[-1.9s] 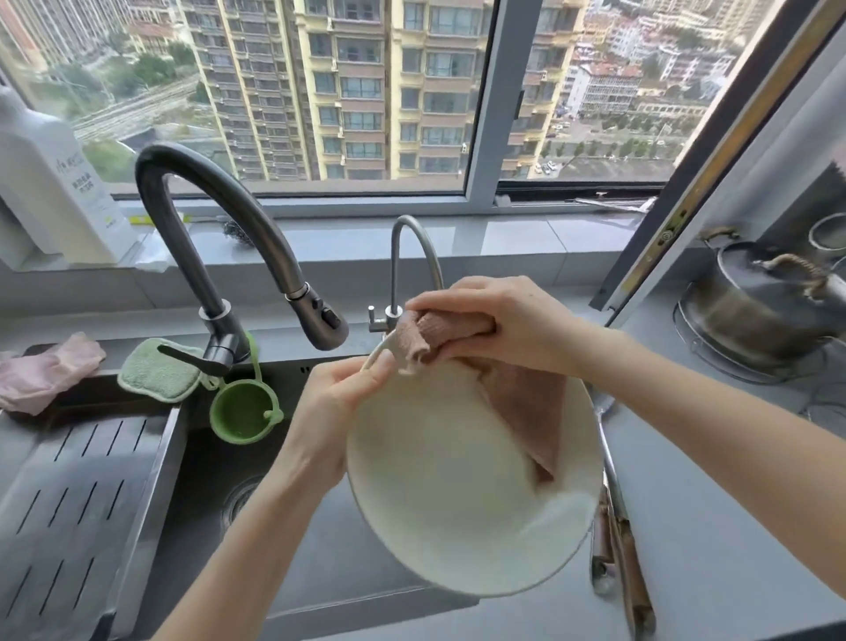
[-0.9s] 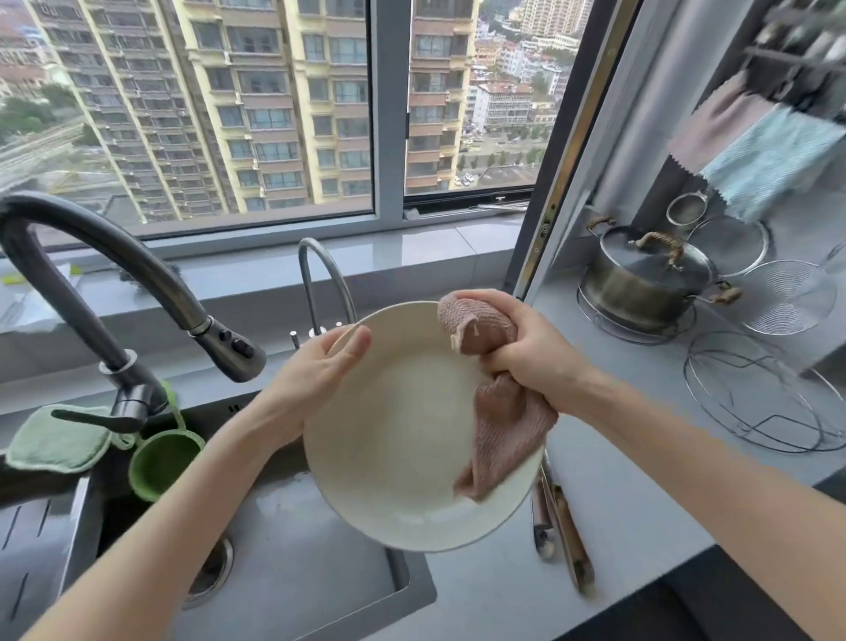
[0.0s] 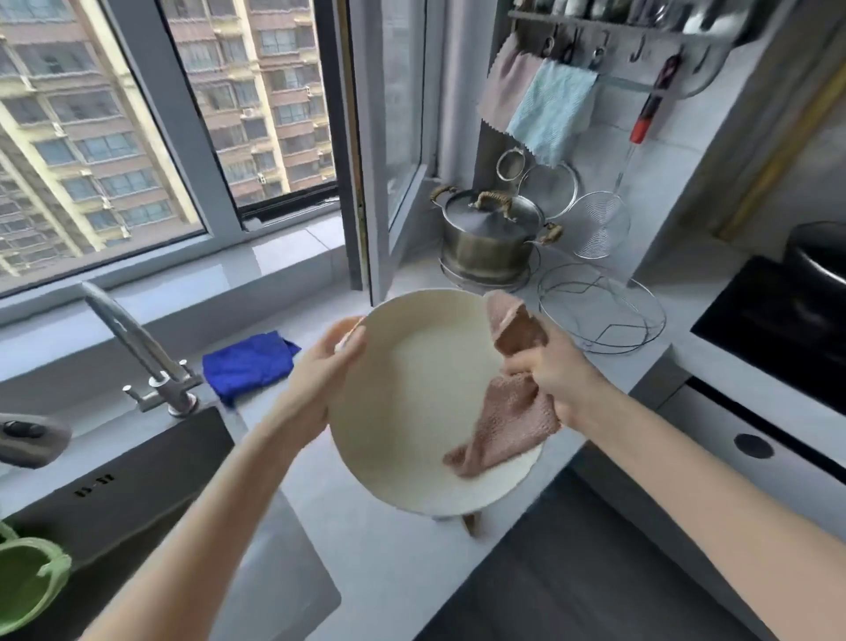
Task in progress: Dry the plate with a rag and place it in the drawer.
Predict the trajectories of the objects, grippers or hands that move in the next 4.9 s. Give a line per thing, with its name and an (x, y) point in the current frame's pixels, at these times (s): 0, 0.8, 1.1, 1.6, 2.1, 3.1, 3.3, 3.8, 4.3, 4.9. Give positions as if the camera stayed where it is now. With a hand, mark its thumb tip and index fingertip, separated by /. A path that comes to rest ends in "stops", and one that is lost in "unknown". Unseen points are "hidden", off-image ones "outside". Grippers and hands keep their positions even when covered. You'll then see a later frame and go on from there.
large cream plate: (434, 402) (740, 486) outside outside hidden outside outside outside outside outside
dusty pink textured rag: (510, 403) (795, 524) outside hidden hidden hidden hidden hidden outside outside
left hand: (368, 328)/(385, 326) (696, 572)/(651, 545) outside outside outside outside outside outside outside outside
right hand: (502, 372)/(496, 332) (786, 492)/(782, 481) outside unknown

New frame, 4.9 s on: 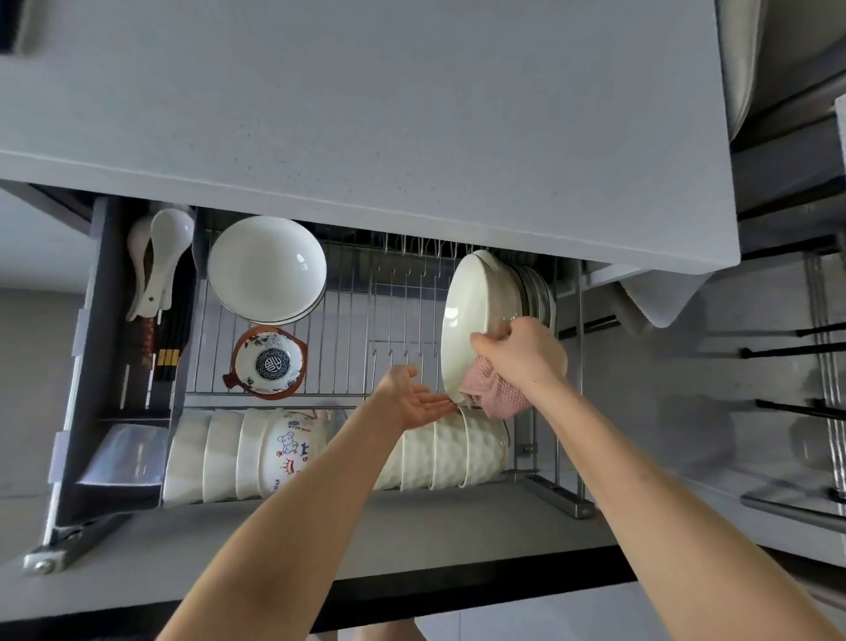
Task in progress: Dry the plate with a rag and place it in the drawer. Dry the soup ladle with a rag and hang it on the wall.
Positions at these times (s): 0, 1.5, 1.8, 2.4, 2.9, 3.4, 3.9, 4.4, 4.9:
large cream plate: (472, 321) (487, 302) (487, 302) hidden hidden hidden hidden hidden hidden
dusty pink textured rag: (492, 389) (462, 373) (337, 452) hidden hidden hidden hidden hidden hidden
left hand: (424, 372)/(434, 393) (397, 341)/(423, 352) (302, 447)/(313, 409) unknown
right hand: (477, 335)/(498, 355) (464, 316)/(481, 290) (353, 507)/(331, 344) unknown

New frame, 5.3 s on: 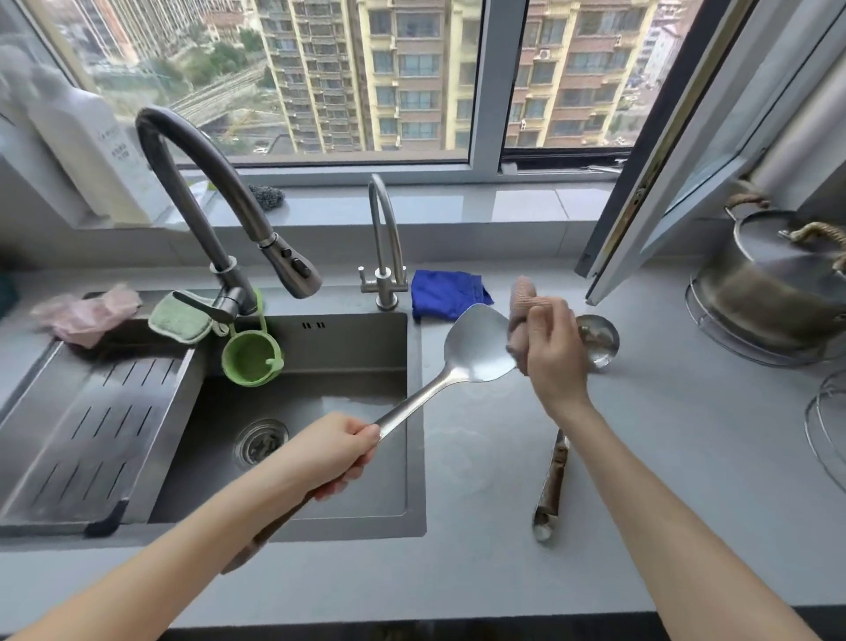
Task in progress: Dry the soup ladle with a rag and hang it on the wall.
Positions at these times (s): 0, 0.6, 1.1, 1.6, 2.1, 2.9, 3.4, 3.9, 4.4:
dusty pink textured rag: (521, 324) (546, 304) (561, 306) (514, 349) (513, 326) (723, 371) (778, 457) outside outside
steel spatula with wooden handle: (397, 416) (415, 441) (431, 404) (443, 414) (427, 395) (463, 355) (746, 361) outside outside
left hand: (376, 429)/(366, 454) (407, 432)/(419, 483) (416, 419)/(403, 442) (430, 417)/(426, 431) (406, 408)/(403, 421) (434, 372)/(432, 391) (739, 354)/(722, 390) outside outside
right hand: (530, 307)/(522, 317) (543, 282)/(555, 288) (566, 307)/(563, 311) (523, 342)/(523, 349) (470, 365)/(475, 367) (805, 341)/(807, 353) (788, 367)/(785, 378) outside outside

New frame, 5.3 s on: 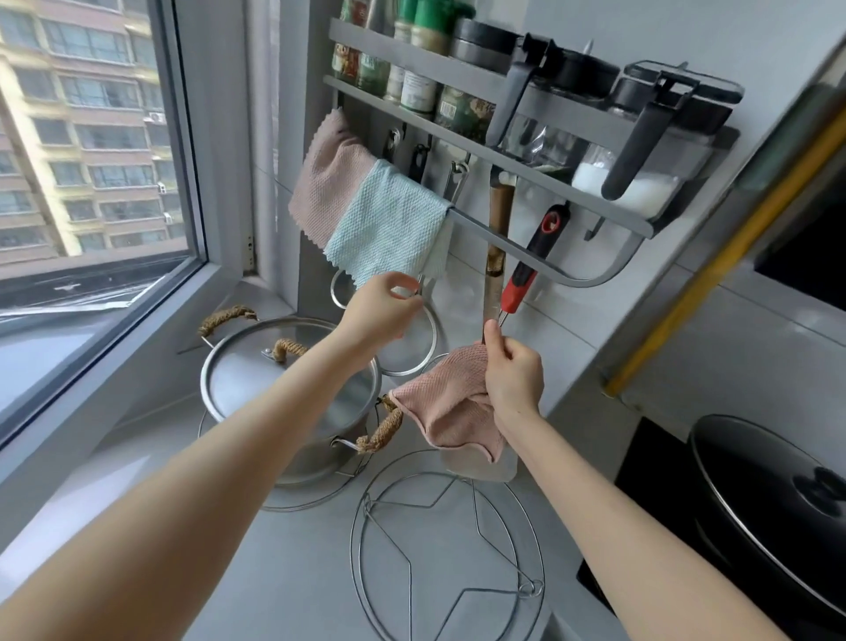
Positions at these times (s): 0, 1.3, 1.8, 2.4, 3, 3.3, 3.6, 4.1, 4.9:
dusty pink textured rag: (452, 400) (317, 601) outside hidden hidden hidden outside outside outside
steel spatula with wooden handle: (492, 304) (337, 526) stops
left hand: (421, 295)/(423, 283) (238, 572)/(245, 564) outside unknown
right hand: (492, 318)/(494, 369) (341, 549)/(324, 479) outside unknown

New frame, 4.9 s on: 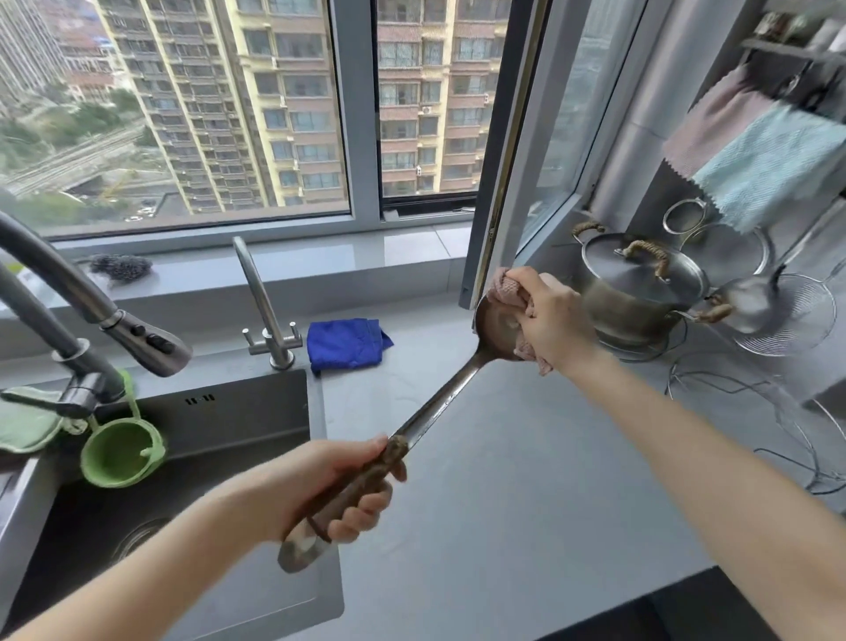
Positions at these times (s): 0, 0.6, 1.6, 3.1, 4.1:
dusty pink textured rag: (516, 311) (463, 366) (671, 433) outside outside
steel soup ladle with wooden handle: (426, 416) (526, 336) (471, 377) outside outside
left hand: (395, 442)/(403, 484) (463, 390)/(463, 415) (440, 383)/(430, 417) outside (832, 264)/outside
right hand: (513, 310)/(507, 279) (475, 387)/(463, 371) (666, 388)/(638, 354) outside outside

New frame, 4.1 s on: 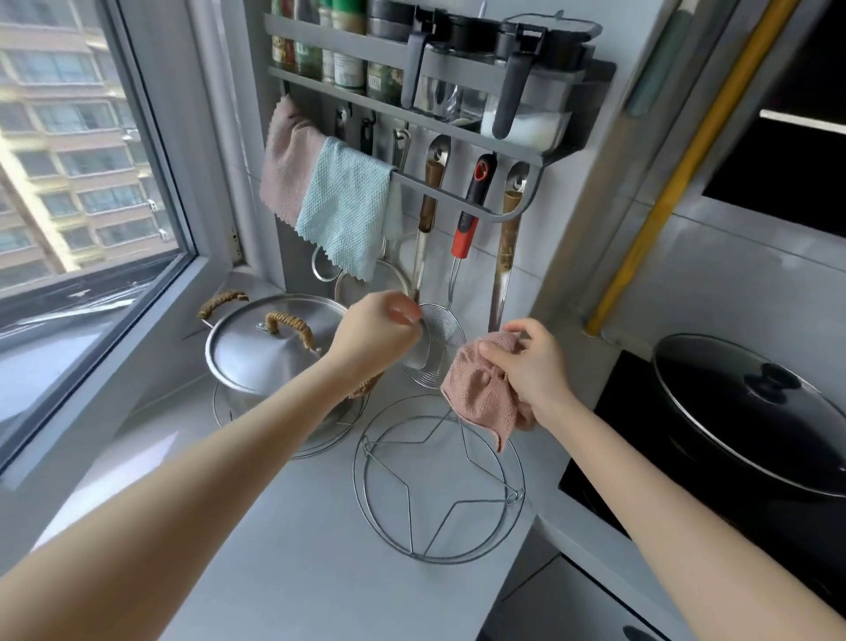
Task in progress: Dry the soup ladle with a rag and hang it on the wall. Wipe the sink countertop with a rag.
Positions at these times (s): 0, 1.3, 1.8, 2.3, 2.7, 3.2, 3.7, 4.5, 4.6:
dark blue rag: outside outside outside outside outside outside outside (273, 602) (211, 603)

